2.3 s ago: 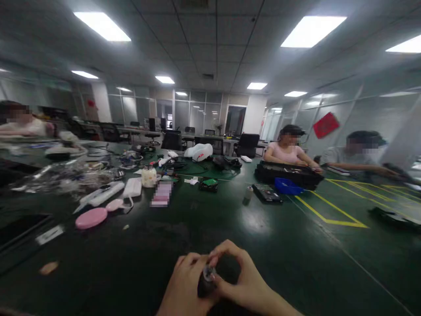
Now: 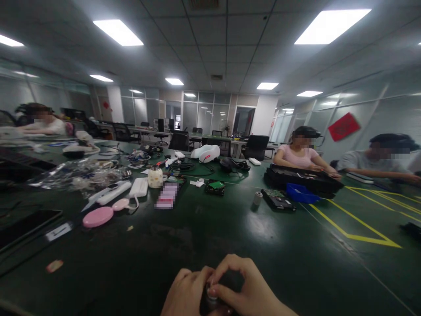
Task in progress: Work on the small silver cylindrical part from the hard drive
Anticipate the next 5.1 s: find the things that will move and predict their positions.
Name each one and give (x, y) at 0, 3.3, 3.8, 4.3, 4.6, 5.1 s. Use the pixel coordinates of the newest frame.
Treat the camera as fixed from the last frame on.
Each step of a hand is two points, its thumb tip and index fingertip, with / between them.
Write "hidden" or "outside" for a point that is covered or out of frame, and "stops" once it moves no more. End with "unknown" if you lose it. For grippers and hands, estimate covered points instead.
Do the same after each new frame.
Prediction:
small silver cylindrical motor: (211, 298) hidden hidden hidden (221, 214) (224, 213)

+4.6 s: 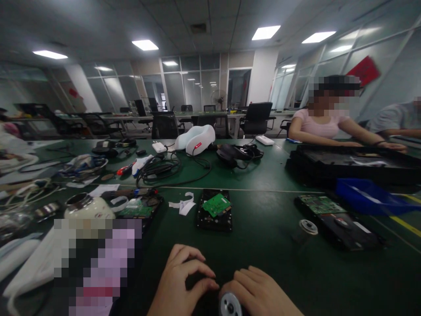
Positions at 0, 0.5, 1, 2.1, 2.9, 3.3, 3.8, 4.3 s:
small silver cylindrical motor: (230, 306) (238, 311) (231, 309) (229, 306) (235, 309) (237, 309) (230, 305) (231, 306)
left hand: (211, 276)/(214, 277) (240, 309)/(251, 303) outside/(239, 300) (207, 275)/(212, 271) (234, 311)/(226, 308) outside/(241, 303) outside/(240, 296) (237, 303)/(240, 307)
right hand: (220, 303)/(224, 297) outside/(232, 306) outside/(229, 305) outside/(222, 295) (218, 312)/(231, 303) (222, 306)/(228, 300) outside/(228, 300) (219, 312)/(227, 298)

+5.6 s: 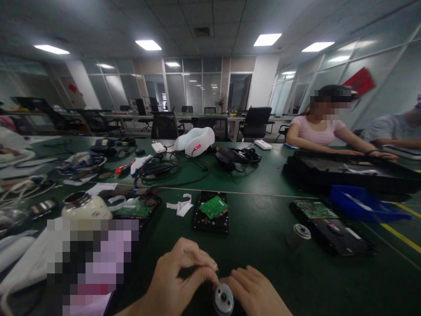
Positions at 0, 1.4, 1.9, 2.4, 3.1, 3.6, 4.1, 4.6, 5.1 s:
small silver cylindrical motor: (224, 300) (227, 291) (230, 290) (227, 292) (225, 288) (225, 294) stops
tiny dark metal ring: (224, 304) (224, 304) (224, 304) (224, 304) (224, 304) (224, 304) (224, 304) (215, 277) (208, 255)
left hand: (215, 264)/(204, 265) (227, 279)/(223, 275) (229, 290)/(233, 284) (231, 281)/(238, 281) (232, 300)/(235, 283) (230, 286)/(233, 287) (205, 268)/(215, 257) (201, 266)/(208, 252) (204, 256)/(207, 253)
right hand: (215, 314)/(221, 293) (222, 309)/(223, 290) (221, 311)/(222, 290) (221, 308)/(220, 284) (222, 310)/(222, 286) outside/(219, 283) outside/(218, 281) outside/(217, 281) outside/(221, 287)

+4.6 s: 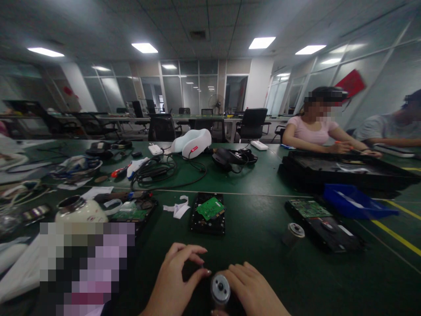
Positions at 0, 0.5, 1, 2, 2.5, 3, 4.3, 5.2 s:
tiny dark metal ring: (205, 261) (204, 256) hidden hidden (220, 285) stops
left hand: (198, 267)/(205, 253) (200, 257)/(203, 254) (212, 282)/(231, 293) (215, 287)/(228, 265) (202, 258)/(205, 237) (208, 258)/(203, 230) (219, 296)/(228, 278) (205, 262)/(208, 236)
right hand: outside/(214, 282) outside/(217, 288) outside/(216, 287) outside/(211, 282) (216, 314)/(216, 287) (216, 315)/(218, 291) (218, 315)/(212, 284) outside/(216, 288)

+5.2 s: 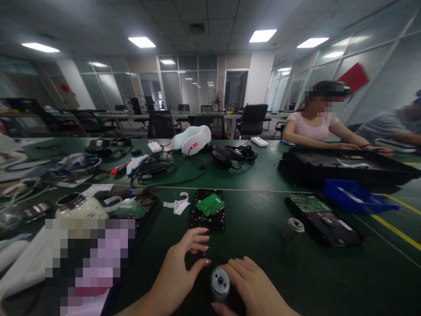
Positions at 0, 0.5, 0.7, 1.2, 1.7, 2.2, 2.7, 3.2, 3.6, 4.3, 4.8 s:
left hand: (205, 257)/(208, 232) (218, 279)/(218, 259) (216, 279)/(221, 262) (215, 281)/(227, 257) (217, 282)/(226, 254) (202, 250)/(205, 239) (208, 259)/(212, 252) (216, 278)/(228, 268) (213, 281)/(229, 276) (203, 253)/(205, 237) (215, 279)/(222, 274)

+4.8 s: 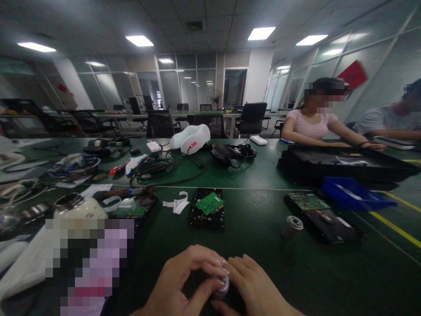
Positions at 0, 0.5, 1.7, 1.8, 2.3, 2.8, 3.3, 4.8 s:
left hand: (215, 277)/(221, 272) (209, 280)/(232, 274) (203, 246)/(198, 229) (208, 255)/(204, 237) (213, 275)/(223, 260) (217, 275)/(223, 257) (208, 265)/(215, 263) (218, 277)/(227, 274)

